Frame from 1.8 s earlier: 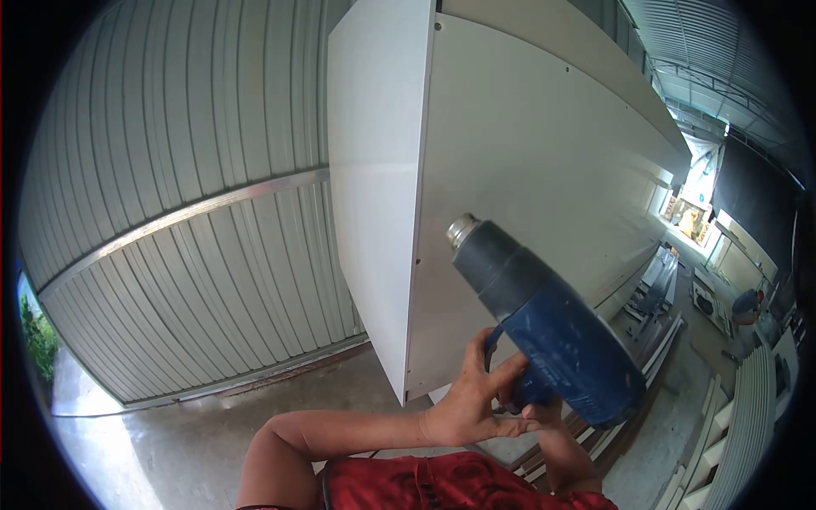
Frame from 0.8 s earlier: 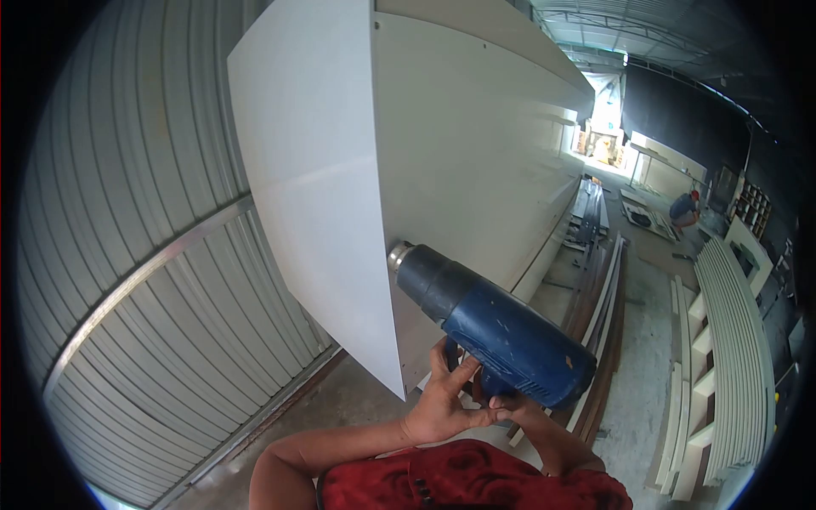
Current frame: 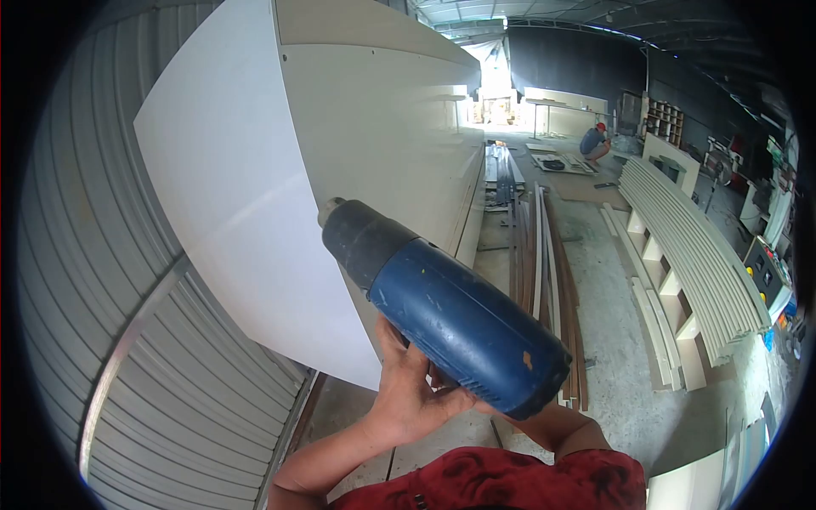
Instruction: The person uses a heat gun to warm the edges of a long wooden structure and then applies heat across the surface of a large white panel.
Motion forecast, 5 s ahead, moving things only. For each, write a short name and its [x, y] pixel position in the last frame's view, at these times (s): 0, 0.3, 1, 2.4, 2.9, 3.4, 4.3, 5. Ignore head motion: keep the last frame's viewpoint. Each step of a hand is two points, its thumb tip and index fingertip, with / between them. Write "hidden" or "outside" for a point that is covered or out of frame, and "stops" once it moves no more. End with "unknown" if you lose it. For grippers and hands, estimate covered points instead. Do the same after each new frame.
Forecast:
blue heat gun: [440, 310] [385, 329] [142, 291] [121, 168] [124, 173] [105, 160] [98, 173] [100, 175]
left hand: [482, 391]/[450, 323] [451, 401]/[436, 361] [182, 365]/[181, 272] [106, 200]/[141, 177] [114, 221]/[143, 181] [110, 222]/[138, 177] [94, 213]/[119, 181] [100, 212]/[123, 183]
right hand: [393, 396]/[390, 315] [404, 407]/[402, 324] [232, 382]/[199, 289] [155, 273]/[157, 184] [156, 279]/[157, 193] [144, 263]/[140, 220] [122, 236]/[126, 210] [125, 237]/[128, 214]

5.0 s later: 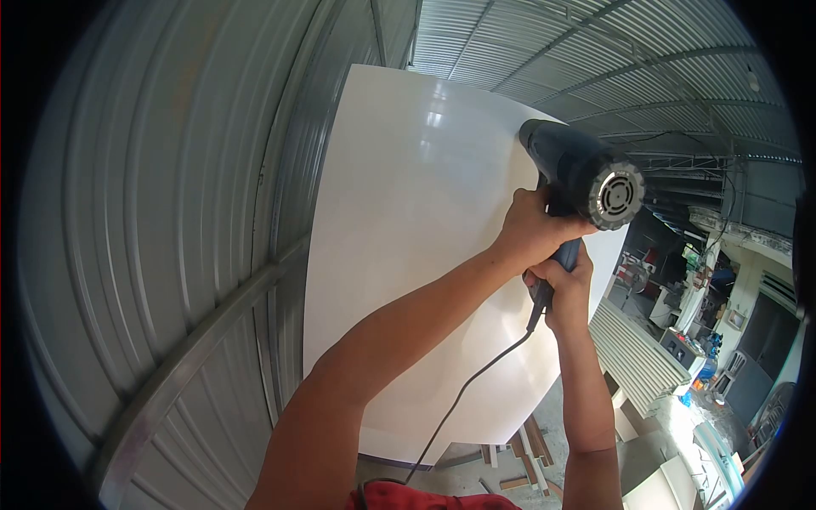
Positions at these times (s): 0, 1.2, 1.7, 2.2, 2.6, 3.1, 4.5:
blue heat gun: [580, 178] [492, 119] [491, 121] [448, 103] [403, 90] [402, 95] [374, 260]
left hand: [591, 226]/[568, 210] [521, 161]/[498, 156] [519, 162]/[496, 157] [479, 141]/[459, 139] [435, 121]/[418, 125] [435, 128]/[420, 131] [417, 306]/[383, 275]
right hand: [535, 264]/[543, 240] [461, 220]/[467, 199] [456, 221]/[465, 200] [417, 203]/[429, 188] [377, 188]/[394, 175] [380, 197]/[392, 178] [377, 347]/[384, 312]

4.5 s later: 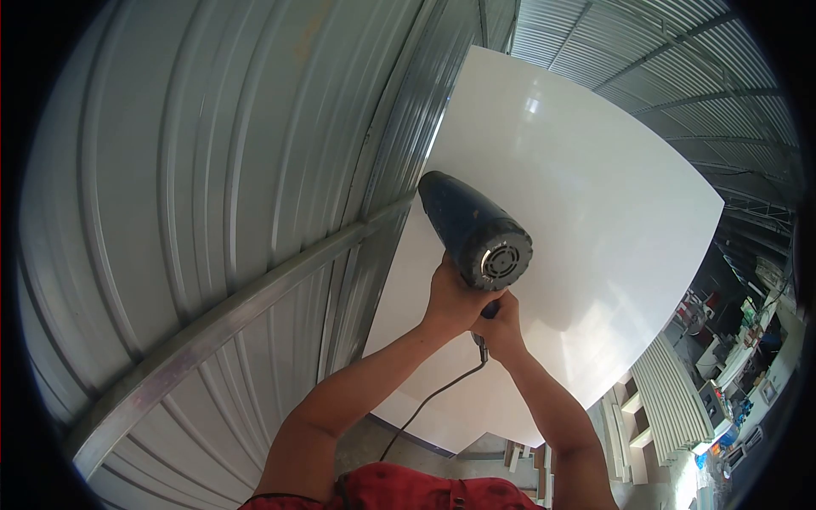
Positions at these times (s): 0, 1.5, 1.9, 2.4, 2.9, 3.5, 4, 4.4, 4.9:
blue heat gun: [473, 233] [520, 268] [584, 307] [592, 319] [589, 316] stops
left hand: [505, 285]/[477, 250] [542, 321]/[532, 296] [591, 367]/[588, 340] [597, 376]/[594, 346] [593, 373]/[589, 343] stops
right hand: [458, 317]/[470, 285] [492, 346]/[504, 321] [541, 382]/[554, 358] [552, 390]/[565, 366] [550, 386]/[563, 362] [552, 383]/[560, 368] [545, 386]/[557, 363] stops

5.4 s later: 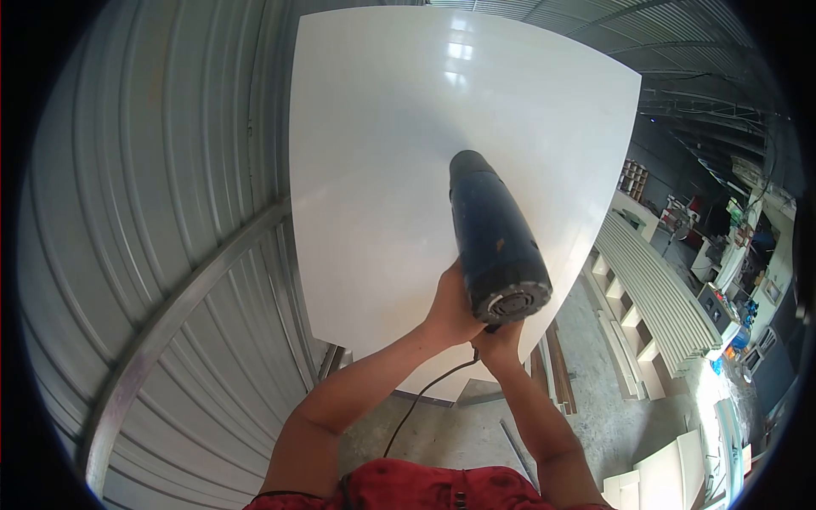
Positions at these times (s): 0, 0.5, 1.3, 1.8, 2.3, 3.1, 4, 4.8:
blue heat gun: [495, 238] [560, 257] [559, 259] [561, 259] [588, 268] [617, 279] stops
left hand: [509, 299]/[498, 263] [560, 316]/[559, 291] [559, 315]/[560, 293] [560, 313]/[561, 291] [588, 323]/[583, 296] [614, 334]/[608, 293] stops
right hand: [459, 321]/[473, 294] [512, 333]/[541, 303] [511, 333]/[539, 303] [514, 331]/[538, 302] [541, 338]/[557, 314] [557, 344]/[576, 325] [558, 345]/[577, 325] [556, 347]/[586, 321]

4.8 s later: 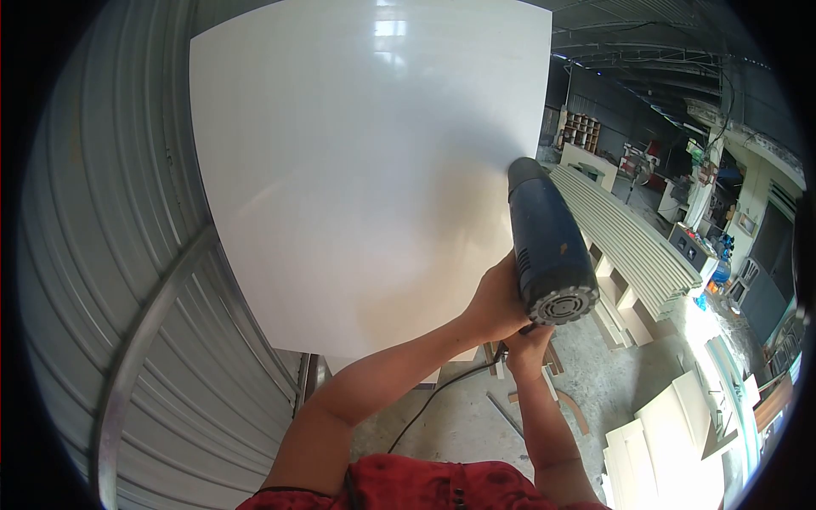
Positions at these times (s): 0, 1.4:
blue heat gun: [549, 242] [528, 325]
left hand: [553, 304]/[542, 263] [531, 374]/[522, 342]
right hand: [492, 323]/[524, 289] [486, 395]/[502, 371]

